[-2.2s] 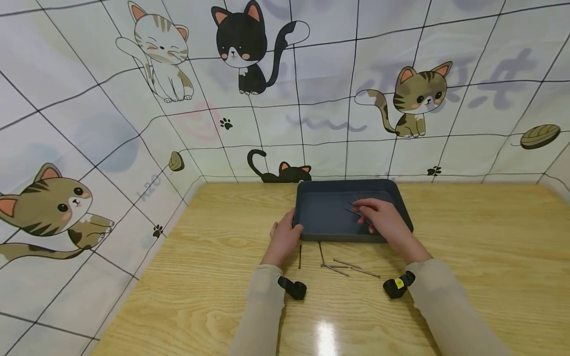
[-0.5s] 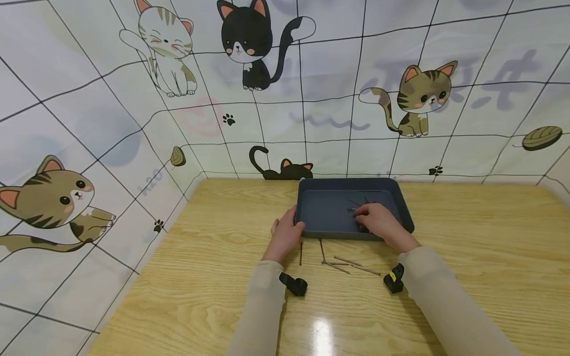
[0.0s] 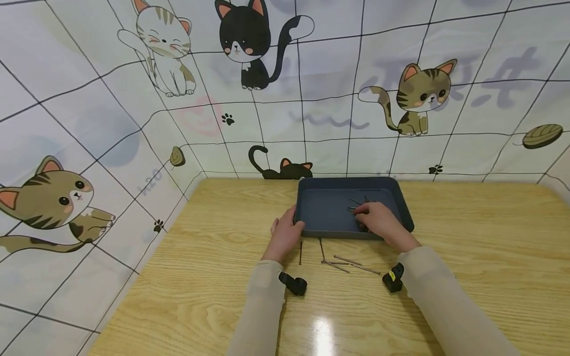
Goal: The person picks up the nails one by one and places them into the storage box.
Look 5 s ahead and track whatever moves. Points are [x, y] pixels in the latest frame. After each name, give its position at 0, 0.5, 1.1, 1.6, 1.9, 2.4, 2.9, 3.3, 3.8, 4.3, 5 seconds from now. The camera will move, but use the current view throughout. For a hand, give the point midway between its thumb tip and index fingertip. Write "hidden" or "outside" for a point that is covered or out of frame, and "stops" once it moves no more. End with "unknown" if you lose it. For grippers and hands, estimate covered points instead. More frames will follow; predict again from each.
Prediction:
right hand: [360, 214] [363, 206] [364, 201] [365, 201] [363, 202] [351, 217] [342, 245] [344, 256] [343, 263] [345, 263] [345, 253]

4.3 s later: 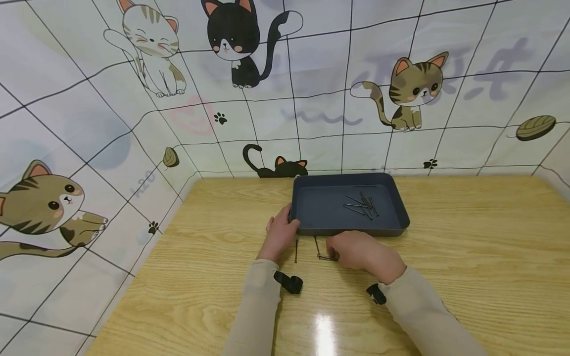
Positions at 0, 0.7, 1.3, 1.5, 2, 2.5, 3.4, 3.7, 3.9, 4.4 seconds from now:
metal nail: [338, 256] [341, 251] [337, 217] [341, 206] [345, 195] [346, 193] [346, 199] [345, 202] [342, 203] [341, 204]
metal nail: hidden [363, 269] [355, 246] stops
right hand: [339, 260] [339, 250] [339, 214] [346, 203] [353, 200] [352, 200] [351, 199] [348, 203] [348, 205] [347, 210]

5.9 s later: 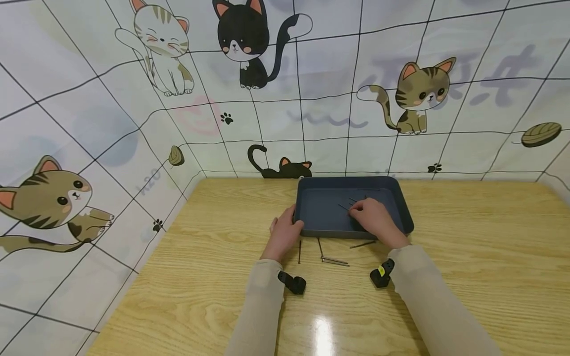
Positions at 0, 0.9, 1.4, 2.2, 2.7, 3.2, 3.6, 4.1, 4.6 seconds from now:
right hand: [353, 212] [354, 207] [354, 205] [349, 206] [328, 235] [325, 260] [330, 265] stops

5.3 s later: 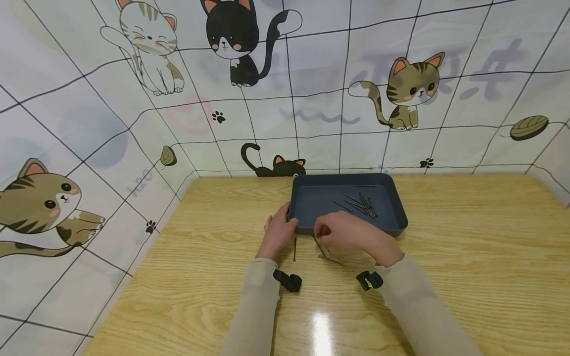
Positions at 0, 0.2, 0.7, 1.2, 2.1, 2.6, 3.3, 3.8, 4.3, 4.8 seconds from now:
metal nail: [325, 246] [320, 237] [333, 201] [331, 189] [333, 205] [330, 205] [331, 207] [331, 207] [327, 205] [305, 200]
right hand: [322, 240] [325, 227] [338, 194] [336, 195] [337, 202] [335, 206] [337, 214] [338, 215] [337, 211] [337, 207]

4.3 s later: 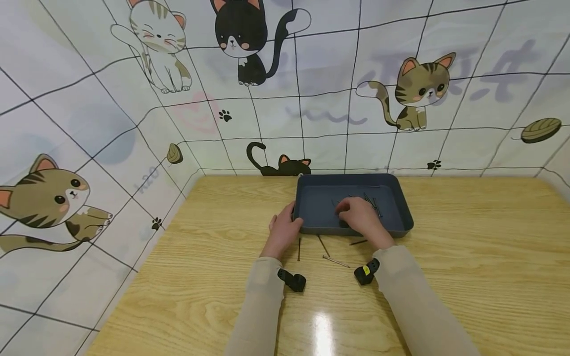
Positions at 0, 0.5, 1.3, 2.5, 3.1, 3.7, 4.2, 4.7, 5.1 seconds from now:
metal nail: [334, 206] [312, 199] stops
right hand: [342, 212] [343, 208] [339, 207] [331, 246] [329, 260] [330, 262] [331, 260] stops

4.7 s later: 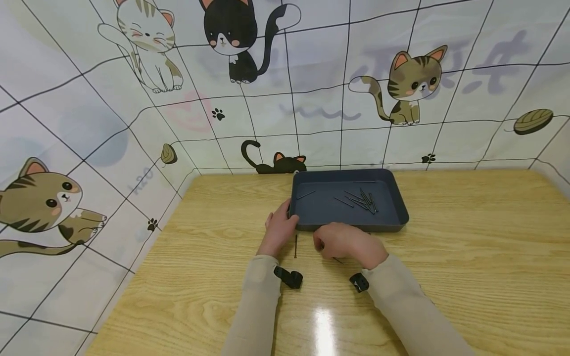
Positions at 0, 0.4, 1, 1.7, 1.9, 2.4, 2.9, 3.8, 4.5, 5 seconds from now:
metal nail: [332, 256] [334, 256] [333, 252] [326, 226] [324, 217] [323, 200] [327, 197] [333, 206] stops
right hand: [324, 254] [324, 252] [332, 242] [328, 220] [325, 211] [330, 201] [333, 200] [335, 206] [335, 213] [335, 217]

